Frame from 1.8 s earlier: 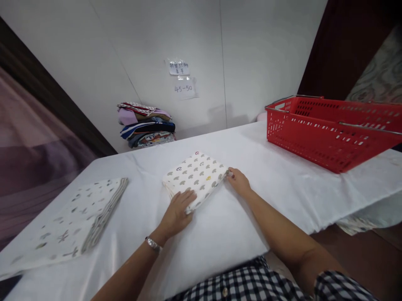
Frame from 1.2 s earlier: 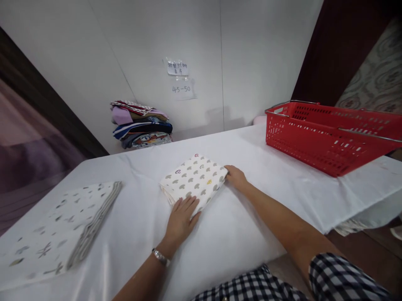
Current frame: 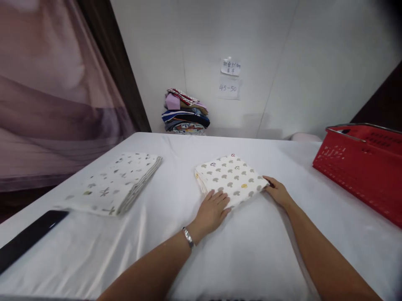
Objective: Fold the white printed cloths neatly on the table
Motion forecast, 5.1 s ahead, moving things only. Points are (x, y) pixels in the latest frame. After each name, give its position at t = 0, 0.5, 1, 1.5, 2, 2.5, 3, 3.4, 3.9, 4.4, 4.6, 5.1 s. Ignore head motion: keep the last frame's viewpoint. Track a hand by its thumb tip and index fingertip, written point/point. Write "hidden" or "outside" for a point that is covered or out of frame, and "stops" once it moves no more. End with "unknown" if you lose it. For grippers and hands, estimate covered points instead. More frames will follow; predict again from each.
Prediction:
folded white cloth stack with small tree print: (230, 179) (230, 181) (232, 179) (240, 179) stops
left hand: (229, 209)/(232, 201) (208, 186)/(209, 181) (199, 167)/(196, 164) (218, 194)/(215, 193) (236, 192)/(237, 190) (234, 191)/(234, 194) (231, 192)/(232, 195) (233, 193)/(232, 195) (229, 191)/(231, 190) (226, 193)/(233, 193) (230, 194)/(233, 192) (230, 194)/(232, 194)
right hand: (266, 186)/(262, 178) (238, 200)/(233, 192) (233, 210)/(221, 198) (280, 195)/(272, 181) (260, 197)/(254, 194) (260, 197)/(254, 193) (263, 197)/(257, 196) (260, 198)/(255, 196) stops

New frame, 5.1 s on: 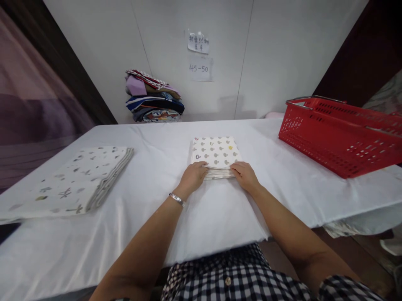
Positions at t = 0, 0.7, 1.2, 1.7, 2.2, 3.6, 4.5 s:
left hand: (207, 171)/(209, 172) (203, 173)/(206, 174) (194, 174)/(203, 169) (200, 175)/(206, 168) (196, 175)/(204, 171) (202, 169)/(203, 172) (210, 172)/(213, 173)

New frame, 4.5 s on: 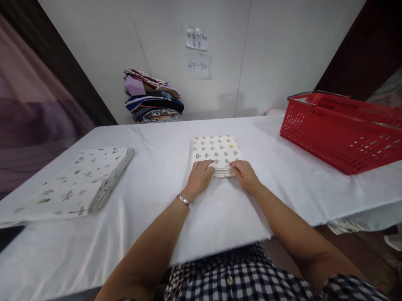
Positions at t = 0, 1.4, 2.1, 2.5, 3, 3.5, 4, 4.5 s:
left hand: (211, 172)/(214, 173) (230, 172)/(233, 172) (240, 170)/(241, 170) (238, 171)/(241, 172) (241, 169)/(244, 171) stops
right hand: (234, 168)/(229, 168) (241, 162)/(240, 158) stops

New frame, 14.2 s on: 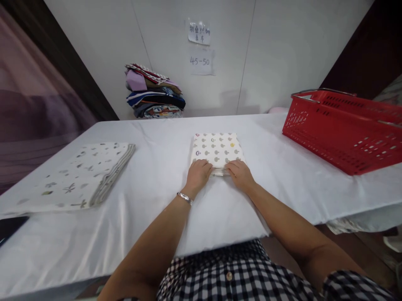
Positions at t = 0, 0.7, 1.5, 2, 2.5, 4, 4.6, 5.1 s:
left hand: (213, 168)/(212, 169) (211, 168)/(214, 166) (215, 169)/(217, 171) (216, 169)/(217, 171) (216, 172)/(218, 168) (198, 166)/(200, 169) (192, 162)/(191, 161) (209, 171)/(206, 174)
right hand: (228, 168)/(224, 167) (228, 169)/(224, 168) (228, 169)/(223, 167) (229, 170)/(223, 166) (229, 171)/(224, 170) (224, 156)/(225, 148) (234, 156)/(235, 150) (225, 146)/(221, 141)

